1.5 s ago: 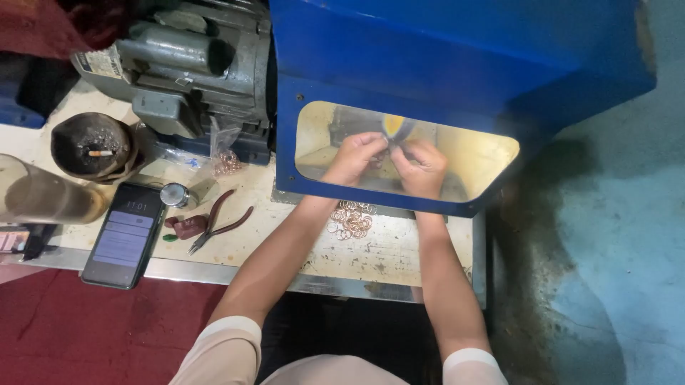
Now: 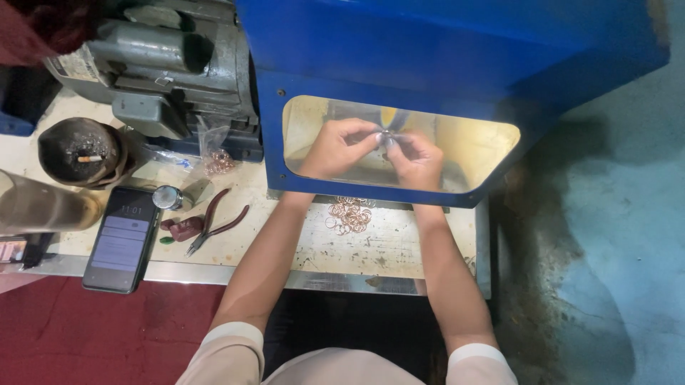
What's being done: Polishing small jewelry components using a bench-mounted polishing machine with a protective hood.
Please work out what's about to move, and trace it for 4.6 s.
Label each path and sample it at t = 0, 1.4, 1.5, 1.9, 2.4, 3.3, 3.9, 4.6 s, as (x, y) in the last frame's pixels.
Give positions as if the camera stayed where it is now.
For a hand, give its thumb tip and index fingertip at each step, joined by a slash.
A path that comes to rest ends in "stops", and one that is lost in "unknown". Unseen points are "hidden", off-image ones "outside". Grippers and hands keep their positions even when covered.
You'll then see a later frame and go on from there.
left hand: (386, 137)/(385, 127) (380, 137)/(379, 125) (381, 141)/(380, 129) (383, 137)/(382, 127) (381, 131)/(379, 123) (375, 132)/(370, 121) (381, 135)/(379, 130) (377, 131)/(378, 127)

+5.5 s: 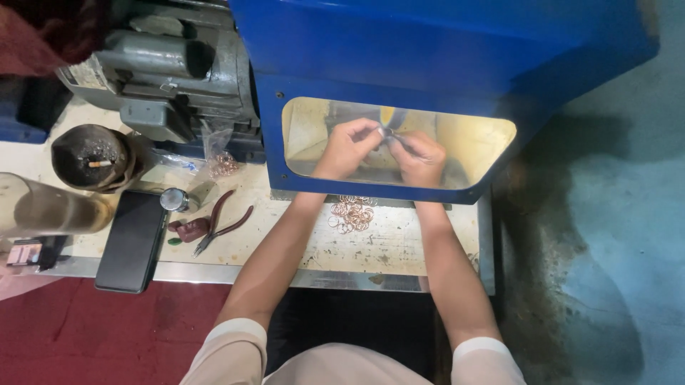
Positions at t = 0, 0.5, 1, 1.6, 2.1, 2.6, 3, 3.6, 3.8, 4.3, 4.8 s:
small metal ring: (385, 133) (375, 134) (376, 133) (376, 126) (364, 121) hidden hidden hidden hidden hidden hidden
small metal ring: hidden hidden hidden hidden hidden (335, 200) (376, 140) (382, 134) (384, 132) (379, 132) (387, 135)
left hand: (386, 132)/(389, 129) (374, 132)/(376, 125) (377, 133)/(377, 123) (378, 122)/(375, 115) (367, 118)/(366, 113) (350, 108)/(347, 106) (373, 129)/(376, 129) (380, 136)/(381, 125) (383, 130)/(379, 122) (377, 132)/(374, 122) (386, 134)/(388, 133)
right hand: (387, 134)/(388, 141) (377, 139)/(378, 138) (377, 135)/(379, 137) (373, 128)/(375, 124) (368, 129)/(371, 132) (337, 204)/(341, 203) (376, 152)/(377, 146) (379, 140)/(385, 143) (383, 133)/(387, 142) (378, 137)/(386, 142) (386, 134)/(390, 139)

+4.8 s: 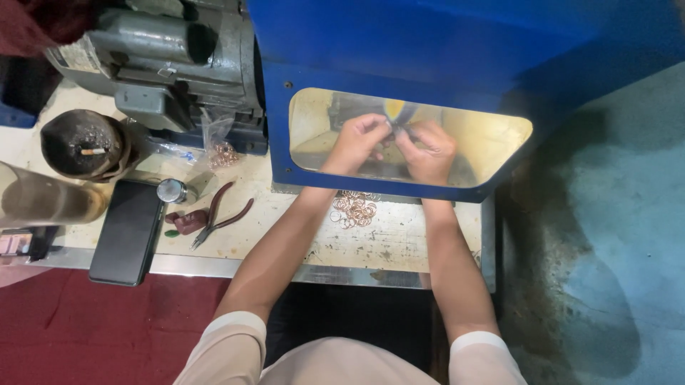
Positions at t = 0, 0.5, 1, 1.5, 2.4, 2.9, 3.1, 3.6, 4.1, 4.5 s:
small metal ring: hidden hidden (343, 198) (383, 127) (376, 128) (366, 118) (362, 113) (351, 102) (352, 103) (376, 127)
left hand: (392, 127)/(395, 126) (329, 90)/(326, 88) (326, 93)/(332, 91) (386, 125)/(383, 113) (369, 122)/(373, 111) (336, 96)/(331, 95) (334, 90)/(329, 113) (353, 104)/(347, 96) (352, 104)/(347, 99) (374, 125)/(374, 118)
right hand: (393, 127)/(397, 133) (327, 179)/(333, 180) (344, 206)/(346, 194) (385, 128)/(389, 133) (386, 132)/(388, 134) (350, 111)/(361, 105) (330, 122)/(326, 113) (381, 132)/(411, 110) (376, 139)/(413, 113) (376, 130)/(379, 127)

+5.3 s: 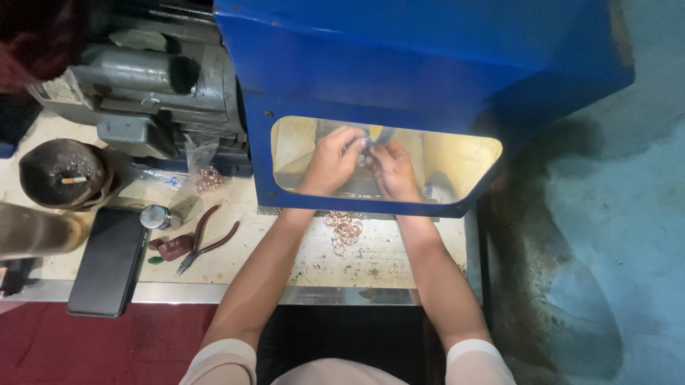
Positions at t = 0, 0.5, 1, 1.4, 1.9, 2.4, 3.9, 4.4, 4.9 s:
small metal ring: (367, 144) (366, 147) (373, 167) (373, 158) (367, 143) (370, 142) (366, 140) (368, 151) (366, 146)
left hand: (366, 140)/(370, 137) (365, 143)/(370, 142) (371, 168)/(373, 165) (372, 157)/(375, 157) (367, 137)/(369, 136) (369, 140)/(371, 135) (366, 135)/(368, 133) (372, 148)/(373, 143) (365, 140)/(366, 135)
right hand: (366, 144)/(364, 139) (366, 147)/(365, 143) (369, 168)/(370, 169) (371, 161)/(371, 164) (365, 143)/(365, 146) (370, 142)/(372, 145) (371, 145)/(370, 141) (375, 150)/(377, 151) (369, 147)/(377, 147)

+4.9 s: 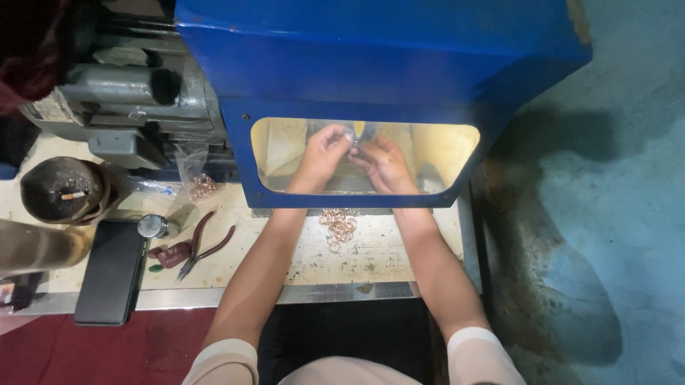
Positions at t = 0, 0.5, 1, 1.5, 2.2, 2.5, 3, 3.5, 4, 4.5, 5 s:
left hand: (352, 136)/(353, 132) (355, 143)/(359, 136) (355, 138)/(359, 134) (356, 143)/(357, 141) (359, 140)/(361, 136) (357, 141)/(361, 137) (356, 138)/(358, 135) (359, 141)/(362, 135) (353, 141)/(351, 137) (351, 135)/(347, 132) (350, 132)/(342, 124)
right hand: (357, 143)/(365, 142) (356, 146)/(362, 143) (355, 141)/(360, 141) (354, 148)/(359, 149) (362, 141)/(367, 147) (362, 142)/(365, 148) (359, 143)/(365, 147) (360, 141)/(367, 147) (349, 146)/(356, 146) (354, 175)/(356, 167) (317, 234)/(308, 244)

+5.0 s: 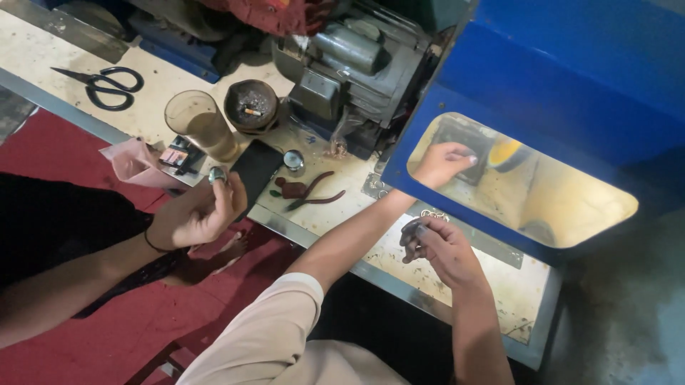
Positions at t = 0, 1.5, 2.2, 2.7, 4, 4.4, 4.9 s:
left hand: (476, 158)/(469, 149) (472, 156)/(470, 152) (483, 169)/(486, 164) (490, 166)/(488, 160) (479, 165)/(479, 161) (477, 169)/(481, 169) (481, 167)/(486, 163)
right hand: (418, 227)/(406, 231) (412, 242)/(406, 250) (474, 172)/(475, 176) (482, 165)/(484, 171) (479, 168)/(482, 169) (479, 173)/(484, 171) (481, 164)/(479, 165)

